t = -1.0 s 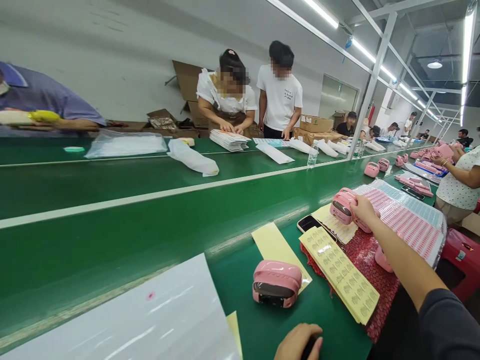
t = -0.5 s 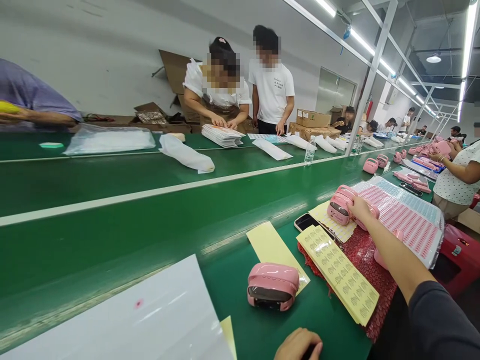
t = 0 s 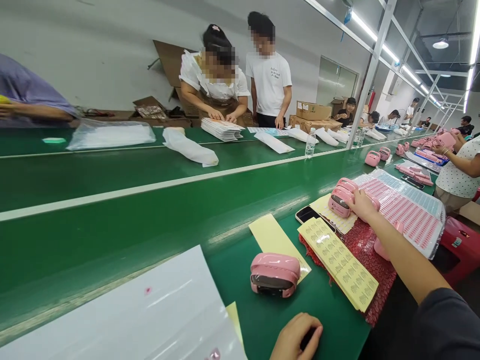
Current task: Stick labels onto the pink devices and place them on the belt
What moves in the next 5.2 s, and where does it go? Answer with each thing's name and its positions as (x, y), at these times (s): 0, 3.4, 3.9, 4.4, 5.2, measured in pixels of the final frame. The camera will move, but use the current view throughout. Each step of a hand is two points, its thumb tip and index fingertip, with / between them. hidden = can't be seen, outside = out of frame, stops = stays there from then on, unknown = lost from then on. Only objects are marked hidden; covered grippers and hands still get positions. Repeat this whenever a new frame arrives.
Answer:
pink device with handle: (383, 246) (383, 231) (388, 232) stops
right hand: (349, 201)/(351, 195) (387, 217)/(392, 212) (392, 227)/(395, 218) (299, 287)/(291, 291) (302, 287)/(294, 291)

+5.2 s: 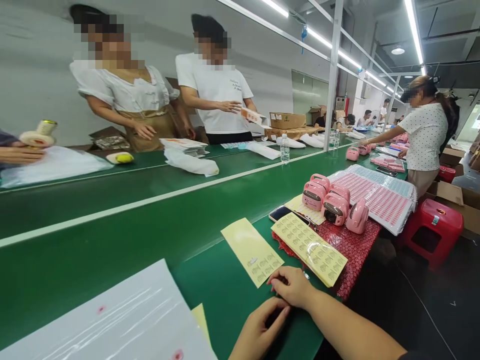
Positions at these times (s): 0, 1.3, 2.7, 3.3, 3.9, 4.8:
pink device with handle: (335, 209) (335, 209) (335, 209) (332, 213) (321, 215) (320, 217)
left hand: (291, 306)/(293, 314) (290, 318)/(287, 325) (289, 312)/(286, 322) (290, 310)/(286, 320) (291, 308)/(286, 319) (291, 305)/(287, 319)
right hand: (273, 282)/(264, 287) (317, 220)/(311, 220) (304, 221)/(307, 220) (332, 204)/(336, 203) (322, 203)/(327, 205) (353, 205)/(356, 204)

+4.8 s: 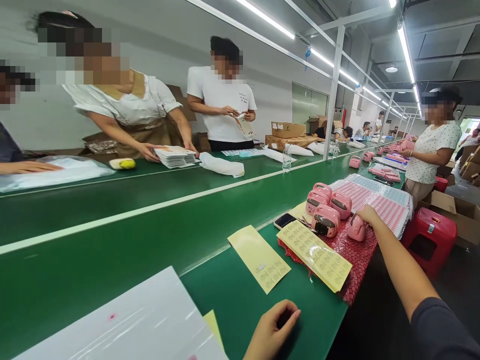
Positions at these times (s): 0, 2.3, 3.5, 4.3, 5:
pink device with handle: (357, 227) hidden hidden (347, 229) (347, 229)
left hand: (301, 309)/(295, 324) (313, 321)/(310, 328) (133, 321)/(127, 320) (131, 316)/(123, 316) (130, 319)/(123, 319)
right hand: (354, 213)/(357, 213) (277, 291)/(275, 286) (271, 288)/(267, 294) (271, 281)/(263, 291) (270, 285)/(263, 291)

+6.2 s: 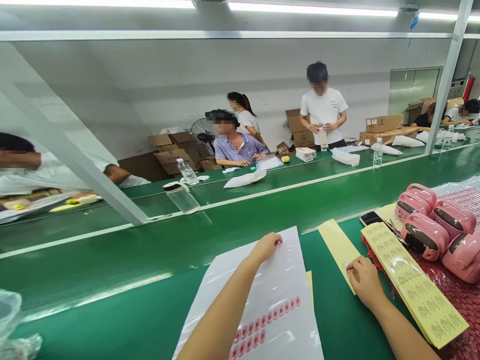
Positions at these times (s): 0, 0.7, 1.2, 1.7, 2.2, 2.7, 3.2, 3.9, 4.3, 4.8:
left hand: (283, 243)/(281, 241) (286, 238)/(284, 236) (287, 239)/(285, 236) (288, 241)/(287, 237) (290, 241)/(289, 237) (291, 241)/(290, 237) (291, 241)/(289, 237) (291, 241)/(290, 237) (292, 240)/(291, 237) (283, 246)/(282, 242)

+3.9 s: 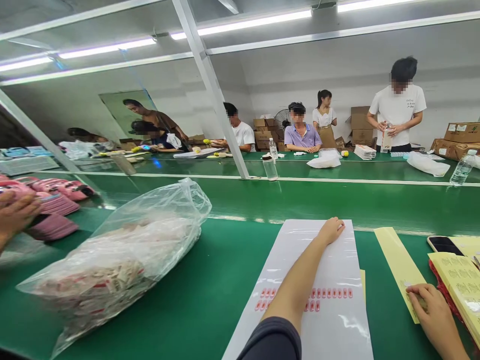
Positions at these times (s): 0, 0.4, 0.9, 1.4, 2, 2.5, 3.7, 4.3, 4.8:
small pink label sticker: hidden hidden hidden (326, 230) hidden hidden hidden (331, 233) (349, 321)
left hand: (345, 229)/(344, 225) (346, 228)/(344, 225) (338, 230)/(337, 227) (330, 229)/(329, 225) (332, 229)/(331, 226) (331, 230)/(332, 225) (331, 228)/(331, 223) (335, 229)/(337, 219) (340, 318)/(362, 278)
right hand: (409, 293)/(405, 294) (410, 291)/(404, 294) (410, 289)/(404, 292) (411, 287)/(404, 291) (408, 290)/(402, 291) (409, 288)/(402, 290) (412, 287)/(404, 289) (412, 288)/(404, 289) (364, 335)/(362, 298)

